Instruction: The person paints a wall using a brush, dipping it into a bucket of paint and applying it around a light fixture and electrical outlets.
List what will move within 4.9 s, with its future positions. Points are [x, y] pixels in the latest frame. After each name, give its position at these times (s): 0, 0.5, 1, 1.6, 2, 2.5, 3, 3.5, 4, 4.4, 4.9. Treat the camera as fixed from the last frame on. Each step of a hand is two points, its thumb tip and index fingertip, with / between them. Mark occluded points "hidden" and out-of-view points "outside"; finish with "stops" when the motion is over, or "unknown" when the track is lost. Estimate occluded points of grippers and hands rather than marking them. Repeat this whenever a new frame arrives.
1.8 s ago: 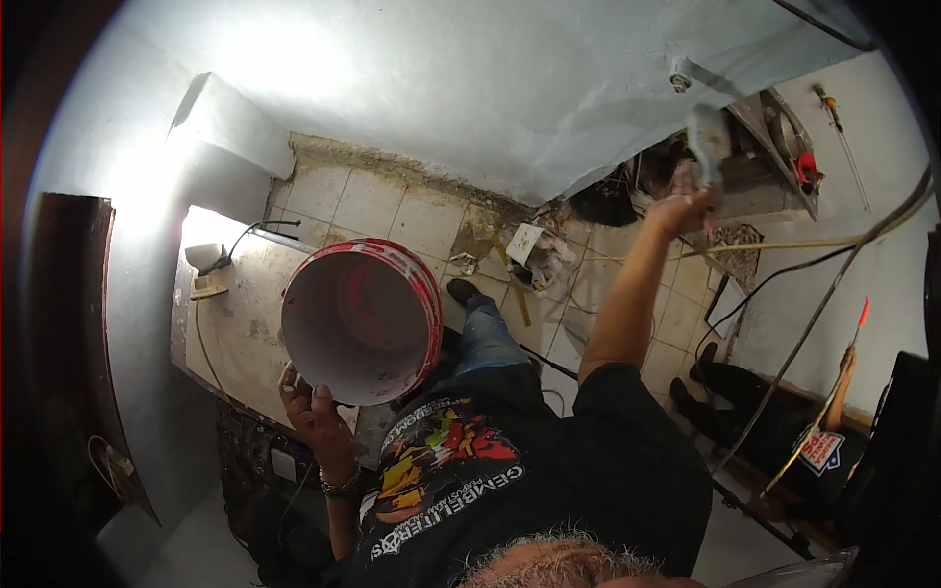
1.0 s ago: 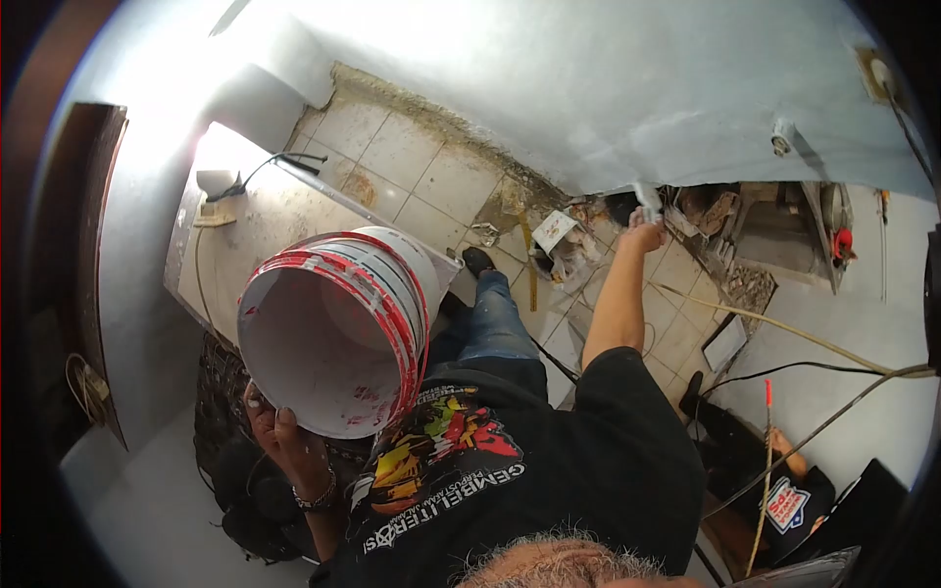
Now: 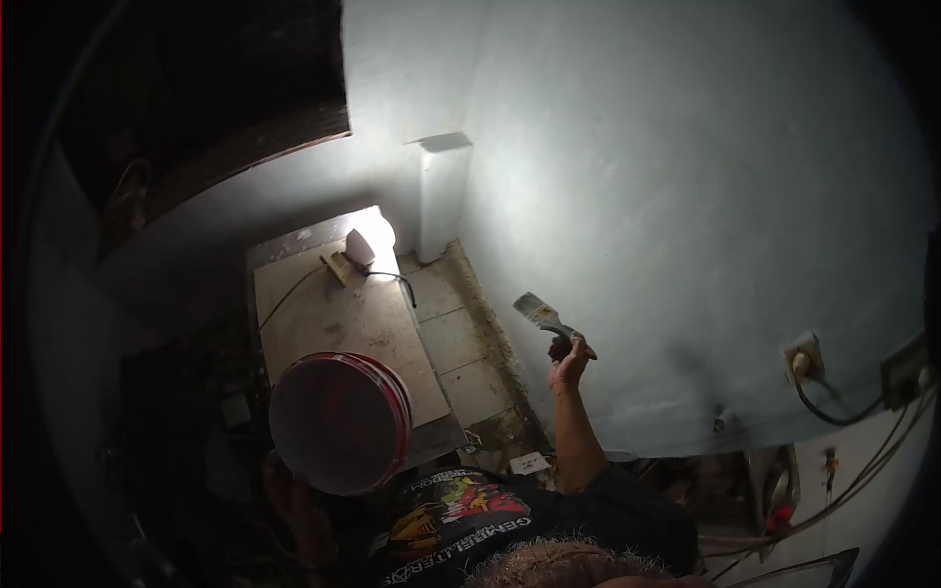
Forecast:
red and white paint bucket: [340, 422] [308, 478] [312, 432] [435, 274] [422, 263] [395, 293] [351, 314] [328, 239] [360, 150] [369, 134] [305, 212]
wide paintbrush: [548, 319] [507, 294] [450, 281] [451, 253] [428, 268] [407, 294] [380, 300] [333, 224] [369, 157] [418, 105] [415, 136]
left hand: [298, 476]/[286, 454] [294, 541]/[275, 525] [287, 479]/[261, 459] [427, 308]/[398, 291] [430, 301]/[393, 286] [397, 324]/[369, 314] [378, 337]/[335, 324] [334, 277]/[301, 279] [353, 174]/[326, 170] [356, 149]/[342, 151] [302, 212]/[278, 231]
right hand: [576, 335]/[571, 334] [543, 300]/[531, 303] [513, 287]/[494, 278] [452, 257]/[444, 254] [429, 266]/[430, 268] [426, 295]/[414, 292] [387, 305]/[376, 300] [383, 202]/[367, 213] [416, 151]/[401, 150] [438, 118]/[426, 126] [423, 145]/[421, 147]

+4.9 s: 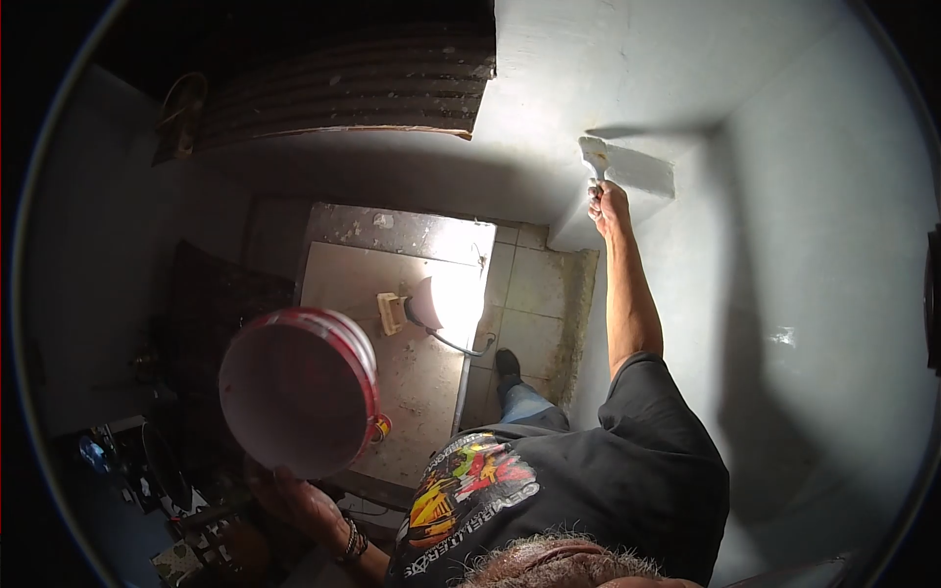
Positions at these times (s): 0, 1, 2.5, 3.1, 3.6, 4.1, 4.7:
red and white paint bucket: [300, 391] [288, 424] [290, 430] stops
wide paintbrush: [595, 160] [607, 145] [583, 159] [613, 159] [513, 183] [506, 186] [488, 162]
left hand: [274, 469]/[256, 445] [275, 500]/[260, 486] [276, 501]/[264, 491] [275, 499]/[265, 492] [278, 508]/[269, 502] [278, 501]/[273, 490] [280, 501]/[278, 489]
right hand: [600, 182]/[594, 186] [618, 172]/[615, 177] [588, 172]/[589, 178] [602, 176]/[600, 179] [518, 198]/[515, 201] [514, 195]/[509, 198] [494, 173]/[490, 176]

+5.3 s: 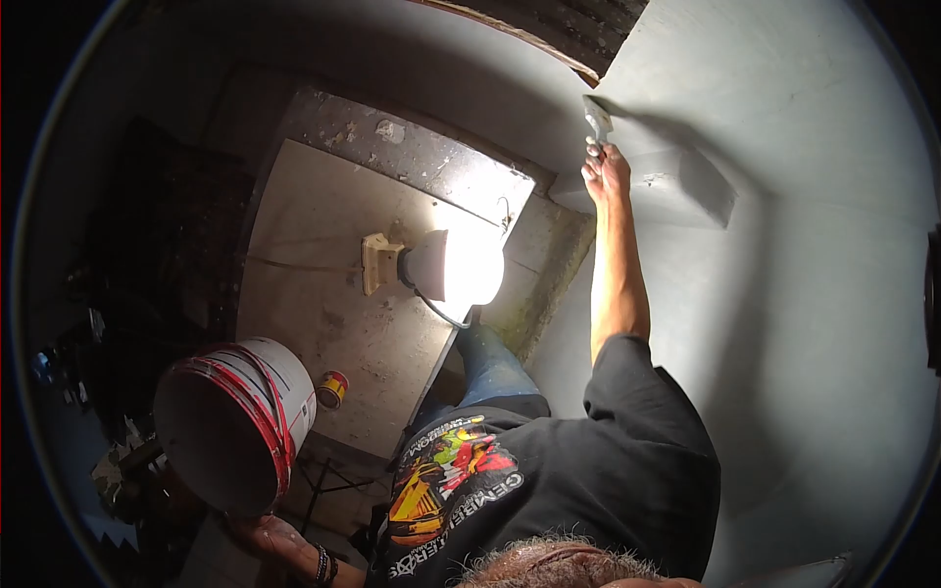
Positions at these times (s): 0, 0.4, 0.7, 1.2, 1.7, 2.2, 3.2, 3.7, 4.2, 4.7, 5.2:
red and white paint bucket: [234, 425] [233, 421] [233, 418] [237, 424] [237, 436] [235, 427] [237, 423] [249, 443] [250, 453] [243, 443] [243, 494]
wide paintbrush: [598, 122] [588, 127] [597, 141] [606, 115] [550, 109] [589, 165] [611, 167] [503, 90] [547, 140] [616, 107] [560, 294]
left hand: [229, 515]/[224, 497] [231, 512]/[221, 492] [233, 511]/[225, 492] [234, 511]/[223, 494] [236, 519]/[227, 501] [233, 510]/[224, 493] [238, 512]/[230, 493] [247, 520]/[237, 504] [257, 527]/[247, 513] [246, 524]/[236, 506] [249, 543]/[234, 531]
right hand: [602, 144]/[593, 142] [591, 145]/[585, 144] [600, 172]/[589, 172] [607, 157]/[595, 153] [550, 124]/[554, 131] [588, 177]/[587, 179] [617, 190]/[614, 190] [513, 101]/[508, 104] [553, 149]/[553, 153] [627, 135]/[620, 136] [545, 335]/[539, 331]

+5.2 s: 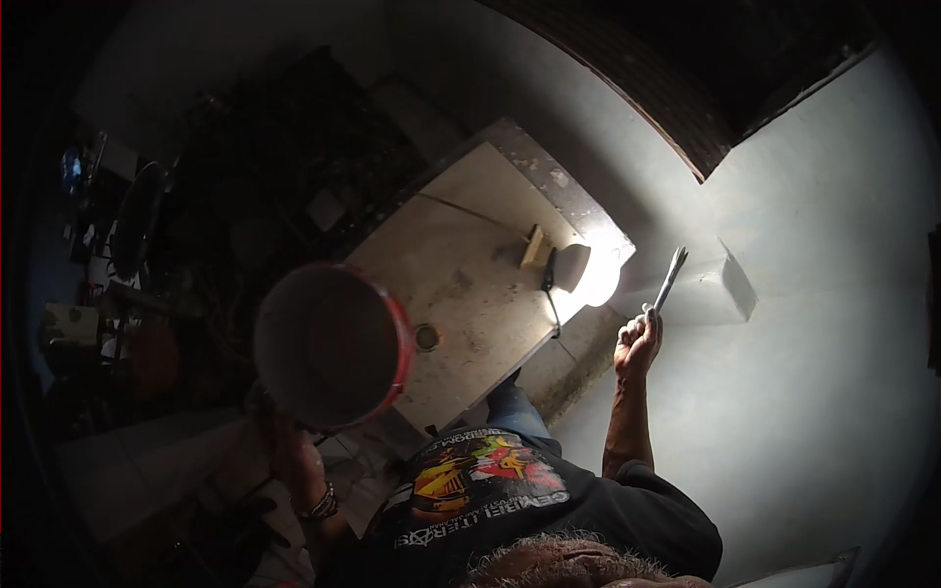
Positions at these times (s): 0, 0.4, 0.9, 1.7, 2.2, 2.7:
red and white paint bucket: [332, 347] [292, 426] [272, 439] [248, 400] [266, 392] [293, 374]
wide paintbrush: [669, 281] [519, 327] [299, 436] [253, 421] [292, 409] [318, 379]
left hand: [285, 406]/[272, 386] [259, 455]/[247, 432] [252, 472]/[242, 455] [225, 412]/[219, 394] [230, 406]/[226, 386] [251, 390]/[247, 371]
right hand: [653, 309]/[648, 308] [505, 391]/[502, 375] [352, 465]/[343, 437] [271, 444]/[275, 425] [387, 438]/[398, 434] [449, 501]/[454, 506]

